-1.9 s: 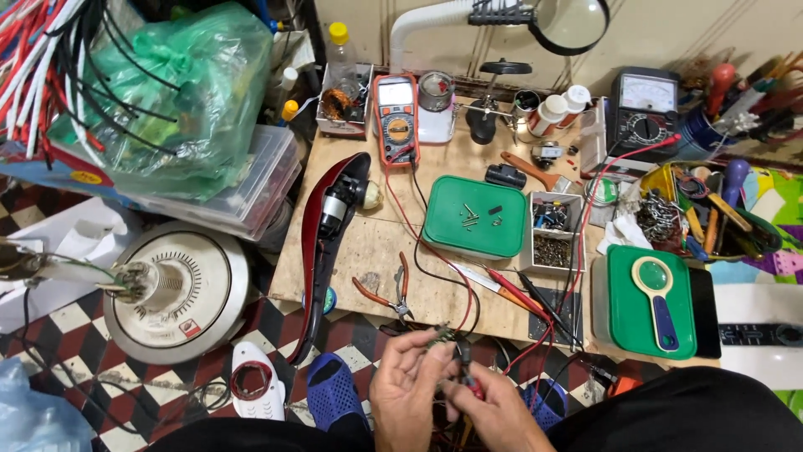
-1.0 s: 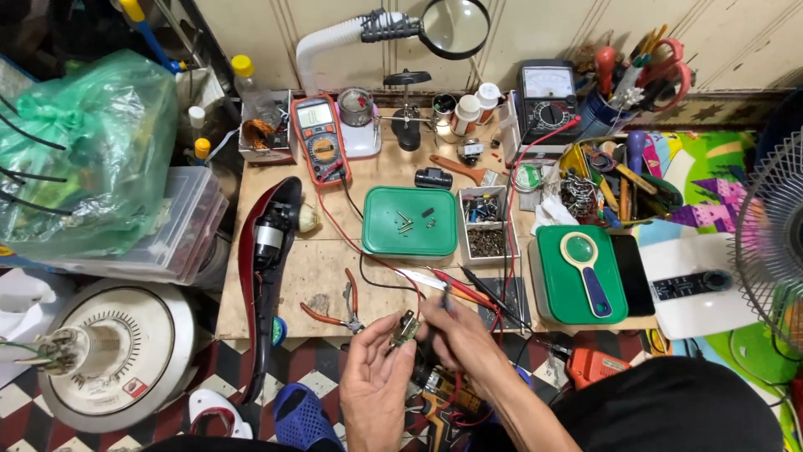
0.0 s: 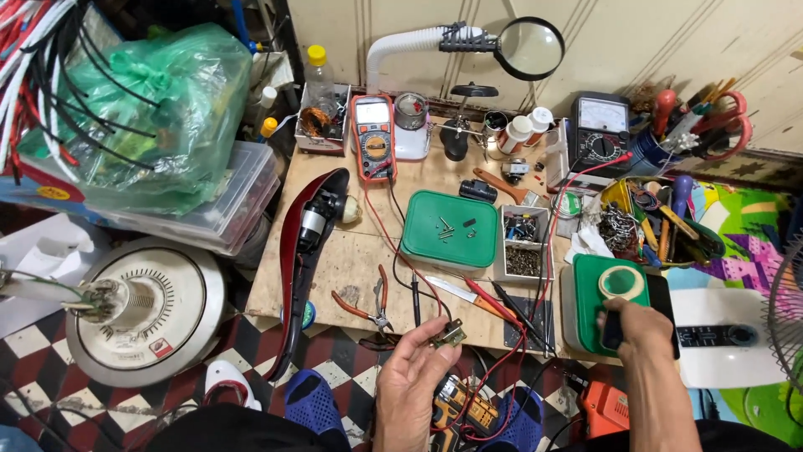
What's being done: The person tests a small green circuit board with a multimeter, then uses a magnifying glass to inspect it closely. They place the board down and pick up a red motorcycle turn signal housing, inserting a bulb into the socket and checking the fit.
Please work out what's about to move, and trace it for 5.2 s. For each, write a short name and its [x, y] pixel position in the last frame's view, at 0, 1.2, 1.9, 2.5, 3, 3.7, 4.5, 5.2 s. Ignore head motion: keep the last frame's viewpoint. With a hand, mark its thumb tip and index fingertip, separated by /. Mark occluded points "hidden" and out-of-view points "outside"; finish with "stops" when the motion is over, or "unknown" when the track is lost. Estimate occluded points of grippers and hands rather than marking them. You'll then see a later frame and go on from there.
cream magnifying glass with blue handle: [617, 298] [450, 364] [446, 367] [446, 364] [444, 367] [447, 365] stops
left hand: [452, 347]/[445, 320] [441, 342]/[428, 318] [438, 346]/[424, 323] [420, 341]/[423, 316] [422, 343]/[422, 316] [421, 341]/[423, 316] [412, 335]/[422, 315] [413, 336]/[424, 314]
right hand: [605, 300]/[615, 306] [453, 378]/[448, 381] [449, 380]/[445, 381] [449, 377]/[445, 378] [448, 380]/[443, 375] [452, 375]/[445, 373] [453, 377]/[445, 372] [454, 378]/[447, 365]

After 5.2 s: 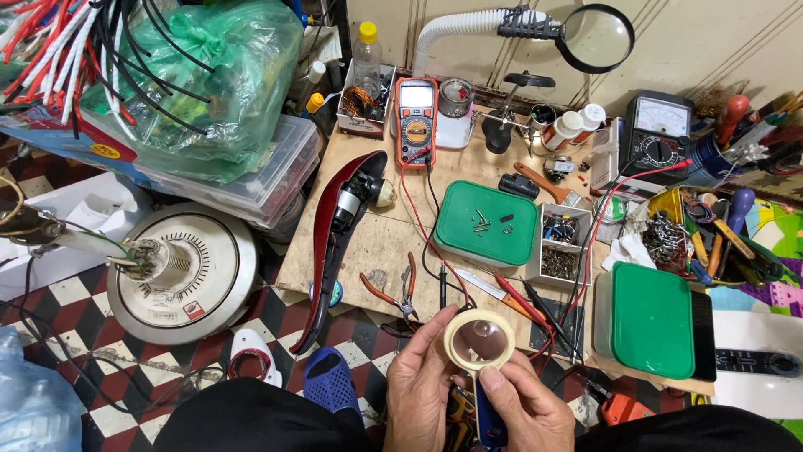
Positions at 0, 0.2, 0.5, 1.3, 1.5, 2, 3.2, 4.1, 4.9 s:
left hand: [446, 328]/[457, 307] [447, 328]/[458, 307] [445, 327]/[458, 307] [445, 328]/[459, 307] [450, 330]/[458, 306] [456, 333]/[453, 304] [466, 341]/[456, 312] stops

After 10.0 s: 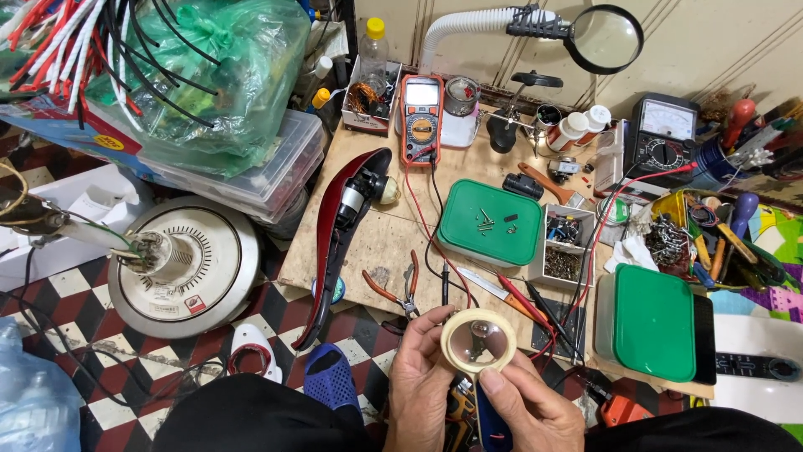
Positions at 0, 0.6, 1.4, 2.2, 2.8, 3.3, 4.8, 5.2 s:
small green circuit board: [478, 340] [480, 338] [479, 339] [470, 344] [470, 343] [463, 337] [461, 340] [467, 336]
cream magnifying glass with blue handle: [481, 360] [478, 361] [476, 362] [471, 367] [473, 367] [510, 336] stops
left hand: [473, 342]/[455, 311] [473, 341]/[455, 310] [475, 344]/[457, 306] [458, 334]/[455, 314] [456, 335]/[451, 323] [453, 332]/[461, 319] stops
right hand: [481, 375]/[483, 352] [480, 376]/[479, 355] [479, 377]/[478, 355] [473, 383]/[471, 364] [476, 381]/[472, 362] [515, 345]/[496, 332] stops

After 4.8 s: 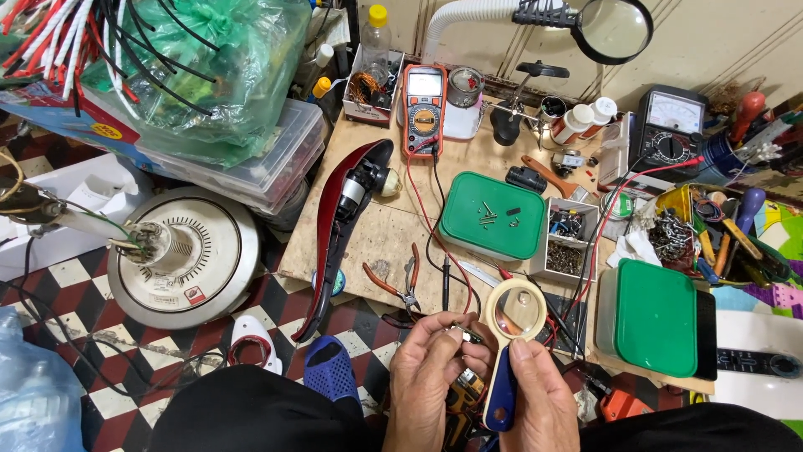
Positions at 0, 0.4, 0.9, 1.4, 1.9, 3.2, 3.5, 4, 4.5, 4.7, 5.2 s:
small green circuit board: [465, 334] [472, 330] [476, 322] [475, 321] [481, 323] [477, 332] [476, 335] hidden hidden hidden [475, 190]
cream magnifying glass with blue handle: [512, 331] [515, 329] [517, 322] [517, 323] [486, 344] [478, 357] [477, 363] [477, 360] [790, 267] [769, 268] outside
left hand: [456, 330]/[466, 320] [460, 328]/[468, 315] [462, 330]/[463, 310] [465, 331]/[464, 308] [470, 333]/[465, 311] [477, 340]/[467, 316] [470, 336]/[466, 315] [460, 332]/[460, 313] [471, 204]/[453, 190] [484, 171]/[479, 164] [466, 169]/[467, 156]
right hand: [517, 341]/[497, 326] [520, 337]/[499, 321] [525, 327]/[504, 311] [523, 329]/[502, 319] [491, 356]/[485, 350] [483, 375]/[478, 362] [481, 381]/[476, 372] [488, 377]/[481, 372] [795, 281]/[769, 275] [777, 278]/[748, 274] outside/[786, 297]

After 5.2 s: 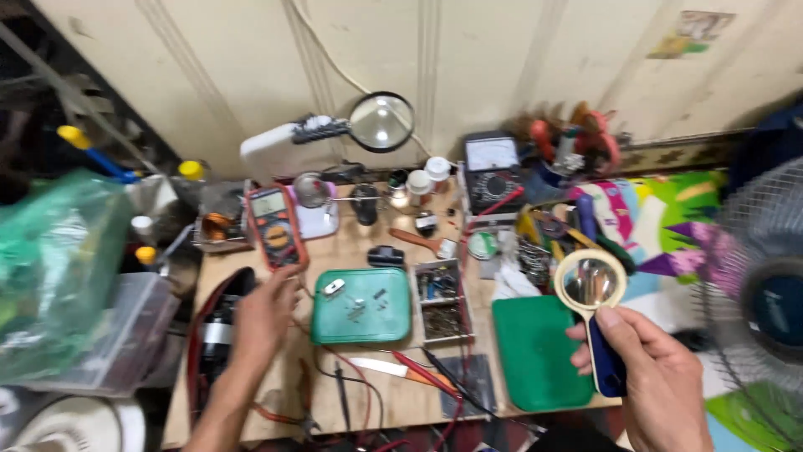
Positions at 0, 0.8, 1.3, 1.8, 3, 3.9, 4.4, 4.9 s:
cream magnifying glass with blue handle: [593, 303] [540, 333] stops
long red and black housing with motor: [213, 352] [213, 352] [213, 352] [213, 352] [198, 369] [187, 384] [248, 416] outside
small blue spool: [230, 431] [230, 431] [230, 431] [230, 431] [230, 431] [280, 433] [280, 347] [280, 347]
left hand: [296, 285]/[300, 268] outside outside unknown
right hand: [597, 312]/[581, 323] [603, 352]/[602, 338] outside outside outside [263, 449]/[269, 408] [226, 416]/[260, 382] outside

